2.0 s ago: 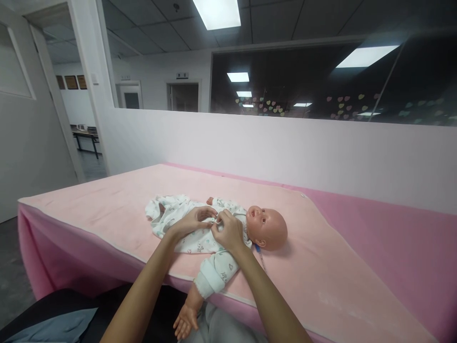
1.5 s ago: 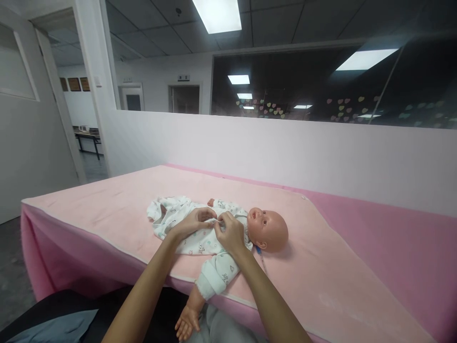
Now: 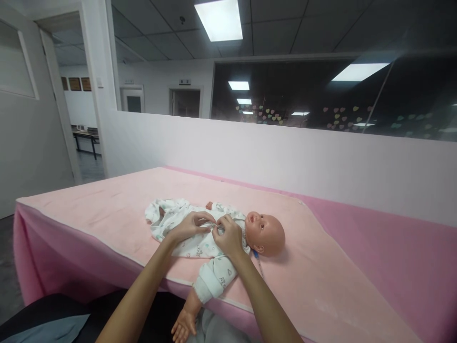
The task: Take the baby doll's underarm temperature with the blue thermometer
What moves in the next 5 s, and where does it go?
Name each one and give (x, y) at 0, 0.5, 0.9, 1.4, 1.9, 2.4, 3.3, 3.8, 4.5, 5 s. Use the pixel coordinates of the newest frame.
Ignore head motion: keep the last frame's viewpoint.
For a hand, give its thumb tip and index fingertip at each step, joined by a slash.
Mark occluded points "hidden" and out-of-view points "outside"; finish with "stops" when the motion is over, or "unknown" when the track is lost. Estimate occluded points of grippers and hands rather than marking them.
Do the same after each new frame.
left hand: (212, 229)/(217, 222) (213, 227)/(214, 223) (212, 228)/(211, 224) (213, 225)/(214, 220) (207, 216)/(210, 215) (197, 232)/(201, 223) (197, 231)/(199, 227) (196, 230)/(199, 226) (195, 228)/(197, 227) (195, 223)/(196, 222)
right hand: (218, 226)/(217, 226) (218, 226)/(216, 226) (217, 224)/(216, 225) (215, 226)/(214, 221) (219, 222)/(215, 218) (200, 228)/(202, 226) (202, 226)/(204, 227) (202, 225)/(204, 226) (202, 225)/(204, 226) (207, 223)/(204, 217)

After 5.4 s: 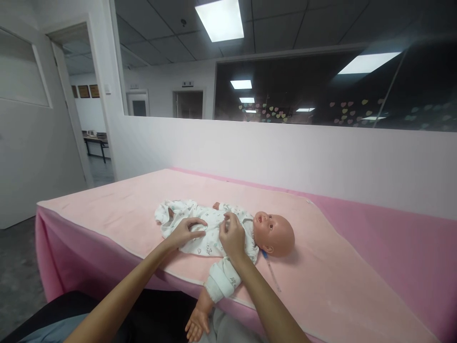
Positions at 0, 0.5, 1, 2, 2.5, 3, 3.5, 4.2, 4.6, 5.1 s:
blue thermometer: (271, 271) (271, 271) (291, 246) (284, 210) (296, 181) (294, 192) (278, 276) stops
left hand: (205, 231)/(208, 225) (208, 219)/(213, 213) (236, 211)/(239, 211) (235, 213)/(238, 208) (235, 212)/(238, 210) (239, 213)/(243, 218) (240, 224)/(242, 222) (236, 222)/(242, 220) (239, 215)/(240, 223) (236, 221)/(241, 219)
right hand: (227, 220)/(223, 214) (270, 265)/(272, 256) (317, 241)/(321, 261) (298, 197)/(322, 218) (300, 177)/(324, 194) (315, 177)/(340, 194) (289, 280)/(296, 301) (235, 224)/(228, 213) (237, 226)/(232, 214) (239, 222)/(233, 216)

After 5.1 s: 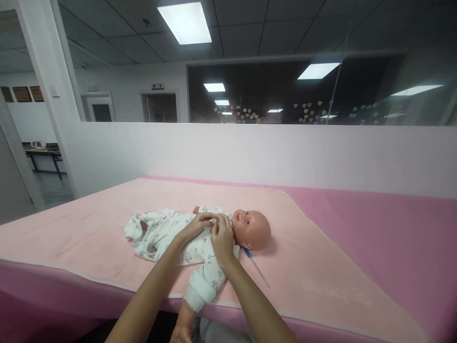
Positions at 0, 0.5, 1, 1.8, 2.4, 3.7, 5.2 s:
left hand: (214, 222)/(220, 220) (215, 221)/(215, 222) (202, 209)/(203, 210) (198, 232)/(201, 230) (199, 229)/(202, 226) (180, 230)/(184, 233) (182, 225)/(181, 228)
right hand: (217, 223)/(211, 218) (217, 223)/(212, 219) (219, 224)/(213, 217) (207, 226)/(205, 223) (202, 228)/(203, 230) (206, 226)/(205, 230) (245, 253)/(240, 251)

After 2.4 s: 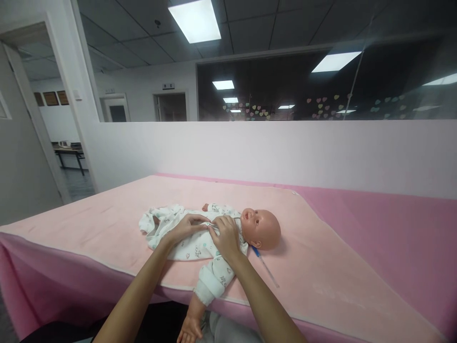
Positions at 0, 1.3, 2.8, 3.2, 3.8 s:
blue thermometer: (266, 267) (266, 267) hidden hidden (255, 224)
left hand: (208, 226)/(211, 223) (191, 226)/(194, 229) (193, 222)/(191, 224) (232, 227)/(233, 222) unknown
right hand: (212, 225)/(212, 227) (215, 223)/(215, 227) (255, 253)/(250, 250) unknown

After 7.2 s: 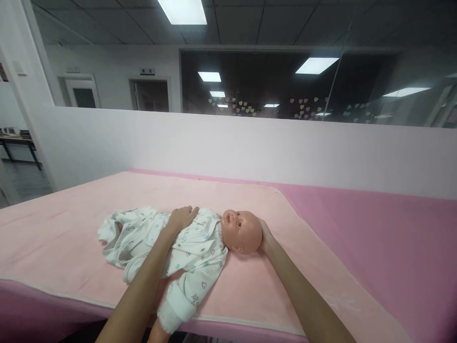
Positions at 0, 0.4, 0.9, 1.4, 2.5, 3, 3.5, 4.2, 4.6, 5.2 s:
blue thermometer: hidden hidden hidden hidden (208, 210) (202, 187) (211, 186) (234, 267) hidden hidden
white patterned baby onesie: (177, 244) (177, 244) (177, 244) (179, 244) (175, 243) (163, 246) (163, 246) (163, 246) (156, 248) (161, 248)
left hand: (197, 208)/(193, 218) (198, 207)/(193, 217) (190, 198)/(193, 197) (205, 218)/(205, 218) (195, 207)/(198, 208) (196, 208)/(199, 207) (195, 206)/(199, 206) (204, 226)/(206, 223) (204, 220)/(205, 221) (202, 225)/(206, 224)
right hand: (246, 214)/(234, 219) (247, 216)/(236, 218) (253, 197)/(249, 197) (208, 206)/(216, 212) (225, 199)/(221, 205) (222, 180)/(221, 181) (225, 174)/(224, 176) (240, 278)/(241, 285) (204, 230)/(197, 231) (201, 230)/(201, 227)

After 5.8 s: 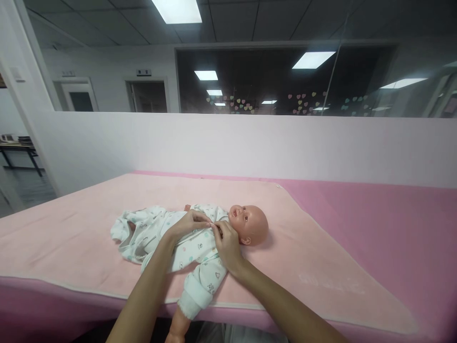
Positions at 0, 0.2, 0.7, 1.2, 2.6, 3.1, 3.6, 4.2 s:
left hand: (211, 225)/(213, 224) (211, 223)/(213, 222) (211, 223)/(212, 220) (212, 228)/(212, 222) (195, 233)/(199, 227) (195, 234)/(200, 227) (195, 233)/(198, 231) (192, 234)/(196, 233)
right hand: (215, 225)/(211, 228) (216, 225)/(211, 226) (214, 226)/(211, 227) (216, 226)/(216, 226) (205, 228)/(204, 228) (205, 228)/(204, 228) (204, 228)/(204, 229) (202, 226)/(200, 227)

